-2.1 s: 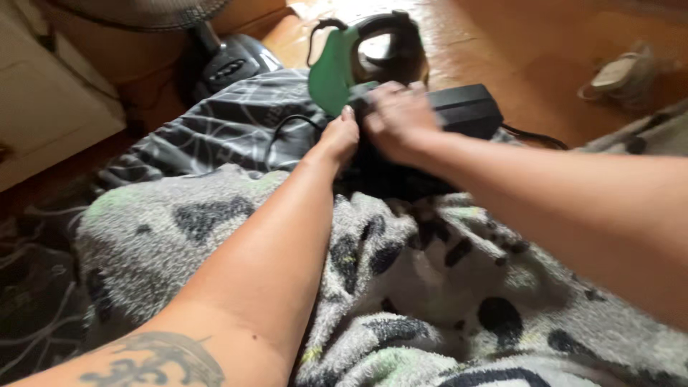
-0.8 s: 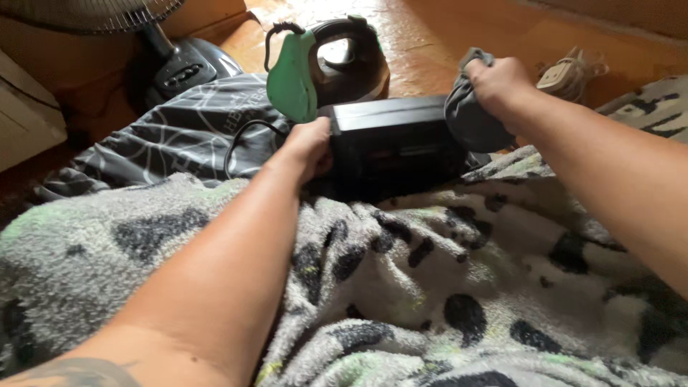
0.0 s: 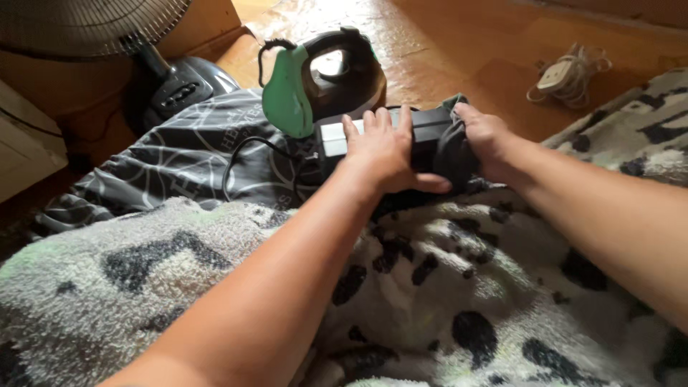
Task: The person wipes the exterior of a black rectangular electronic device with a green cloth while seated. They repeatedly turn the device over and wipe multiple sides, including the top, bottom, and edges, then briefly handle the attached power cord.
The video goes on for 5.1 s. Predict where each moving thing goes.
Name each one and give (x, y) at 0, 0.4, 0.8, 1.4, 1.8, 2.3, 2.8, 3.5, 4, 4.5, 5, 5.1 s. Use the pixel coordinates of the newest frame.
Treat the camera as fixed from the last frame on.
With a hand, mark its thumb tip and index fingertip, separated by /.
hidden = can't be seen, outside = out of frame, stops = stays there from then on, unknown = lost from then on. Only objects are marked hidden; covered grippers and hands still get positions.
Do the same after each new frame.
black rectangular charger with cord: (403, 156) (393, 102) (372, 133) (348, 83) (325, 77) (363, 81) (386, 95) (411, 145) (408, 146) (436, 138) (456, 130) (439, 136)
grey-green cloth: (455, 140) (425, 67) (322, 44) (412, 75) (422, 58) (419, 135) (478, 125) (361, 78) (354, 88) (345, 113) (364, 114) (367, 118)
left hand: (425, 164)/(390, 104) (410, 106)/(347, 76) (369, 103)/(319, 90) (307, 55)/(324, 77) (260, 84)/(311, 55) (311, 58)/(340, 59) (301, 41)/(329, 47) (343, 103)/(364, 134) (345, 114)/(327, 114) (392, 149)/(375, 104) (410, 155)/(390, 112) (395, 158)/(367, 113)
right hand: (454, 103)/(436, 121) (407, 24)/(400, 40) (347, 60)/(336, 33) (414, 36)/(394, 50) (376, 55)/(381, 48) (417, 62)/(380, 90) (446, 92)/(455, 118) (369, 112)/(363, 92) (354, 103)/(373, 100) (355, 120)/(349, 96) (376, 124)/(370, 105) (386, 117)/(381, 98)

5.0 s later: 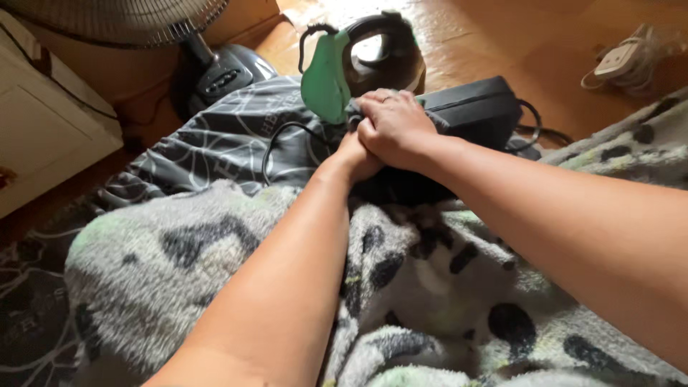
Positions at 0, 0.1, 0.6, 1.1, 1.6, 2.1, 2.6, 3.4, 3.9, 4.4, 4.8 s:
black rectangular charger with cord: (446, 129) (430, 134) (414, 140) (406, 133) (417, 128) (402, 115) (386, 149) (407, 150) (384, 151) (384, 144) (423, 144)
grey-green cloth: (355, 112) (358, 116) (335, 130) (330, 112) (344, 104) (493, 62) (384, 110) (394, 110) (408, 109) (448, 129) (522, 114)
left hand: (401, 153)/(381, 110) (386, 157)/(358, 111) (369, 160)/(324, 109) (358, 159)/(332, 112) (381, 155)/(339, 106) (378, 95)/(326, 91) (321, 116)/(348, 134) (311, 121)/(348, 141) (304, 114)/(331, 142) (361, 124)/(338, 112) (374, 144)/(371, 129)
right hand: (367, 122)/(360, 103) (377, 116)/(372, 96) (356, 126)/(347, 101) (331, 134)/(321, 109) (332, 125)/(327, 101) (428, 103)/(433, 90) (377, 137)/(376, 112) (380, 147)/(378, 120) (375, 139)/(375, 107) (435, 125)/(442, 106) (487, 57)/(494, 53)

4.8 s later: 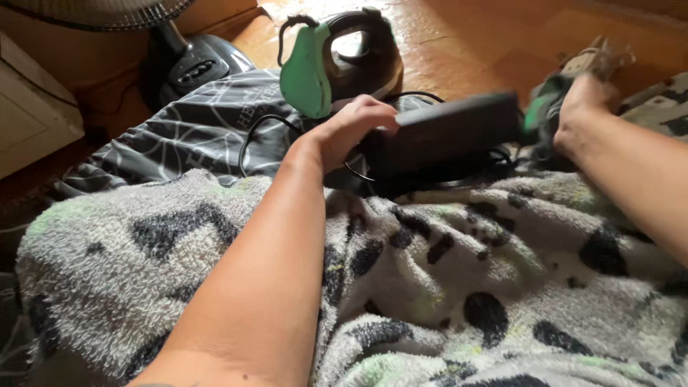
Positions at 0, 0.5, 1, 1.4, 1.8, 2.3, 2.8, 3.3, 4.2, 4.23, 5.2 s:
black rectangular charger with cord: (443, 138) (437, 145) (434, 152) (439, 151) (438, 146) (441, 148) (448, 148) (449, 154) (430, 142) (424, 137) (491, 114)
grey-green cloth: (545, 113) (413, 101) (430, 108) (429, 116) (475, 101) (404, 95) (443, 95) (452, 107) (381, 103) (394, 94) (381, 120)
left hand: (394, 136)/(391, 121) (370, 139)/(375, 148) (357, 99)/(378, 120) (364, 102)/(381, 133) (396, 125)/(380, 149) (401, 160)/(388, 119) (410, 172)/(404, 148) (416, 175)/(390, 133) (399, 176)/(383, 134) (395, 173)/(376, 134) (452, 159)/(434, 138)
right hand: (513, 53)/(520, 49) (421, 120)/(417, 118) (408, 131)/(394, 135) (381, 136)/(374, 127) (484, 105)/(485, 107) (423, 95)/(424, 94) (436, 99)/(443, 110) (448, 105)/(455, 112) (389, 111)/(385, 115) (404, 102)/(401, 108) (403, 117)/(410, 119)

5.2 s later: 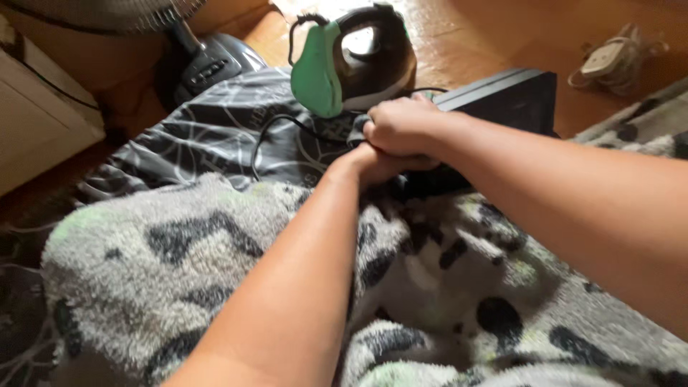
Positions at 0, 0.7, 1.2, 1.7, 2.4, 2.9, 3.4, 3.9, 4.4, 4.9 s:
black rectangular charger with cord: (473, 116) (433, 135) (404, 107) (386, 145) (380, 135) (386, 108) (376, 134) (361, 94) (409, 80) (380, 99)
grey-green cloth: (363, 125) (454, 73) (495, 13) (373, 87) (347, 80) (453, 37) (353, 66) (407, 71) outside (344, 64)
left hand: (435, 165)/(418, 141) (453, 149)/(415, 90) (419, 109)/(370, 67) (383, 113)/(347, 81) (380, 113)/(342, 82) (396, 106)/(342, 80) (392, 102)/(337, 78) (330, 66)/(335, 71) (339, 83)/(385, 92) (338, 63)/(378, 78)
right hand: (385, 120)/(393, 122) (468, 40)/(446, 54) (403, 31)/(394, 35) (357, 52)/(358, 51) (341, 64)/(366, 54) (439, 43)/(427, 29) (367, 51)/(367, 49) (417, 84)/(412, 58) outside/(447, 1) (358, 51)/(344, 40)

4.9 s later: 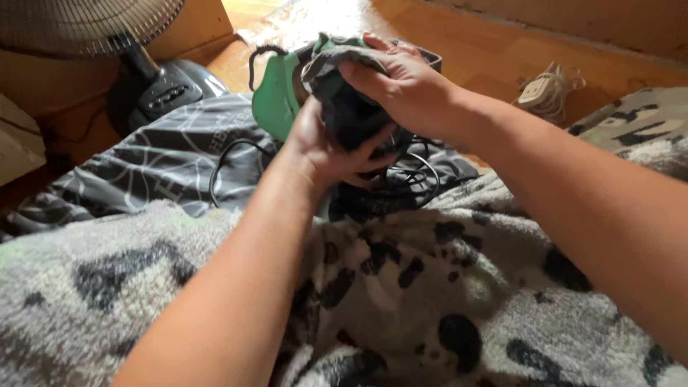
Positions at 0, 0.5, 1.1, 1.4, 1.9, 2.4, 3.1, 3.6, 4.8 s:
black rectangular charger with cord: (376, 113) (392, 115) (358, 121) (368, 106) (356, 135) (347, 118) (373, 148) (363, 159) (399, 139)
grey-green cloth: (342, 77) (383, 26) (344, 65) (401, 72) (378, 103) (378, 70) (405, 96) (404, 104) (334, 118)
left hand: (335, 77)/(374, 93) (388, 53)/(343, 52) (331, 45)/(307, 67) (332, 54)/(302, 66) (360, 124)/(318, 68) (359, 120)/(321, 62) (359, 168)/(326, 112) (344, 178)/(313, 123) (350, 175)/(329, 115)
right hand: (356, 65)/(342, 55) (374, 29)/(367, 46) (334, 62)/(330, 56) (403, 32)/(399, 57) (391, 76)/(357, 87) (382, 79)/(376, 90) (401, 115)/(399, 97) (395, 116)/(394, 98) (338, 145)/(332, 114)

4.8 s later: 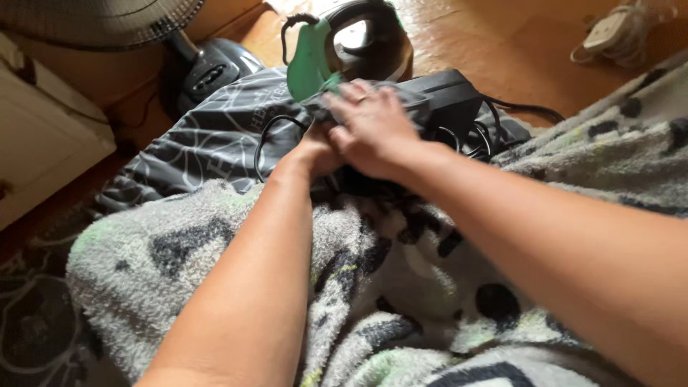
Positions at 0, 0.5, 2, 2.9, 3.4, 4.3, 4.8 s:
black rectangular charger with cord: (414, 113) (420, 123) (415, 120) (396, 129) (398, 100) (417, 98) (415, 96)
grey-green cloth: (344, 99) (382, 84) (484, 64) (432, 64) (419, 51) (356, 81) (342, 89)
left hand: (366, 154)/(341, 96) (377, 103)/(348, 96) (396, 150)/(354, 91) (333, 115)/(353, 132) (329, 64)/(324, 80) (348, 119)/(340, 95) (343, 130)/(338, 100)
right hand: (350, 126)/(343, 95) (381, 104)/(375, 86) (481, 74)/(480, 90) (423, 75)/(434, 83) (412, 72)/(415, 64) (374, 104)/(364, 87) (363, 114)/(361, 102)

